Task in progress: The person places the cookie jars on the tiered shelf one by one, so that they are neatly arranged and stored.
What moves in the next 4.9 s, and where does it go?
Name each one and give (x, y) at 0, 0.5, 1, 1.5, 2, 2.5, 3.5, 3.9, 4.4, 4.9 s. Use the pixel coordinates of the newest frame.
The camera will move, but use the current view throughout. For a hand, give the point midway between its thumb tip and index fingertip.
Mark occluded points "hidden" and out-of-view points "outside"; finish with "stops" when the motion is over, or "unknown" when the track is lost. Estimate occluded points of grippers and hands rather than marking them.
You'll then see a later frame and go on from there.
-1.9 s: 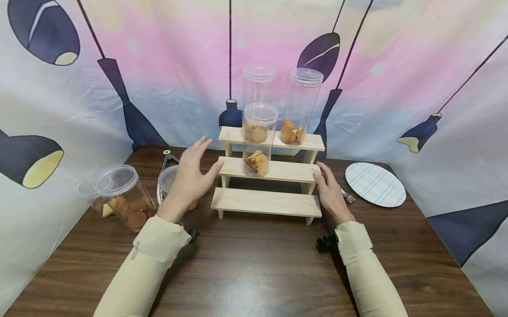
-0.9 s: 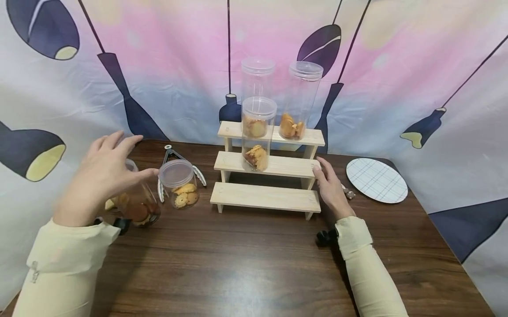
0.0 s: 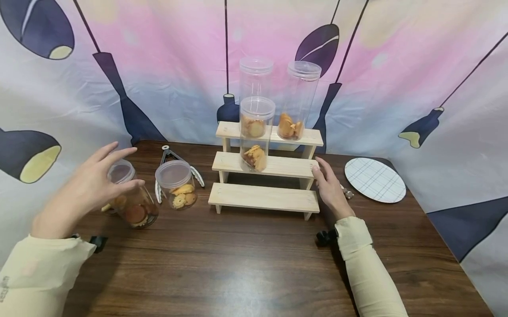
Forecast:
tall clear jar of brown round cookies: (132, 195) (132, 195) (128, 197) (129, 195) (170, 196) (235, 194) (297, 151) (298, 145) (296, 142) (294, 141)
left hand: (131, 166) (124, 176) (122, 175) (123, 174) (164, 174) (237, 175) (311, 131) (315, 127) (313, 120) (311, 116)

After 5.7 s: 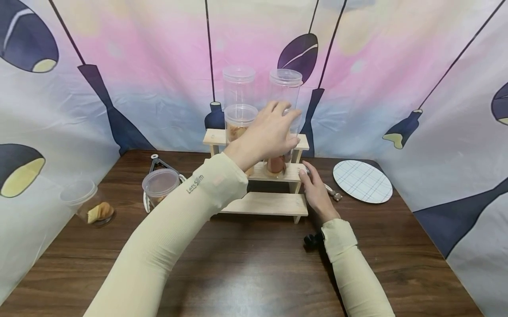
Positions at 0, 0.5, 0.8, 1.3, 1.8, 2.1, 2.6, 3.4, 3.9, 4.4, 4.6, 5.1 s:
short wide clear jar of yellow cookies: (162, 188) (162, 188) (162, 188) (162, 188) (162, 188) (168, 194) (168, 194) (167, 194) (167, 187) (198, 189) (212, 187) (233, 190)
left hand: (294, 123) (254, 108) (193, 124) (159, 157) (165, 180) (166, 182) (166, 185) (165, 183) (167, 177) (199, 182) (214, 182) (239, 186)

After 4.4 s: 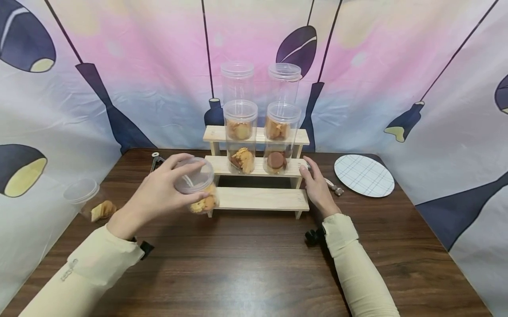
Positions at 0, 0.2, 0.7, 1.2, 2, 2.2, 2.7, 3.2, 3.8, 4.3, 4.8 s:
short wide clear jar of yellow cookies: (198, 186) (212, 184) (233, 186) stops
left hand: (199, 179) (214, 179) (239, 182) (244, 183) (244, 182) (243, 182) (242, 180) (182, 171) (98, 172) (97, 186) (89, 186)

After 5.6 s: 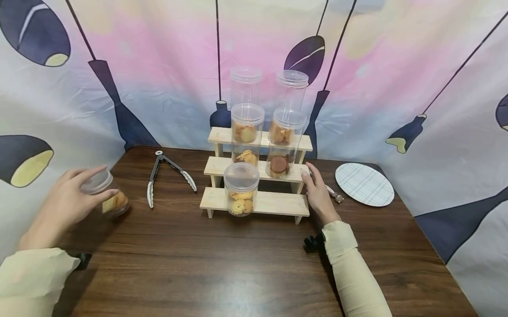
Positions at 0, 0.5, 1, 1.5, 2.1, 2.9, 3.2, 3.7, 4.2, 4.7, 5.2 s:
small clear jar of mixed biscuits: (106, 194) (151, 193) (208, 203) (257, 203) (281, 188) stops
left hand: (104, 178) (151, 181) (211, 195) (263, 199) (286, 186) (292, 183) (292, 184) (291, 184) stops

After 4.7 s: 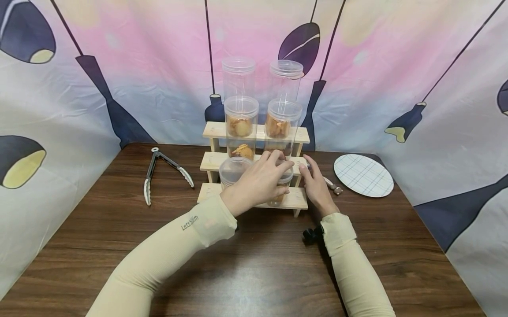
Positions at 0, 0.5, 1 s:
left hand: (285, 177) (285, 177) (287, 167)

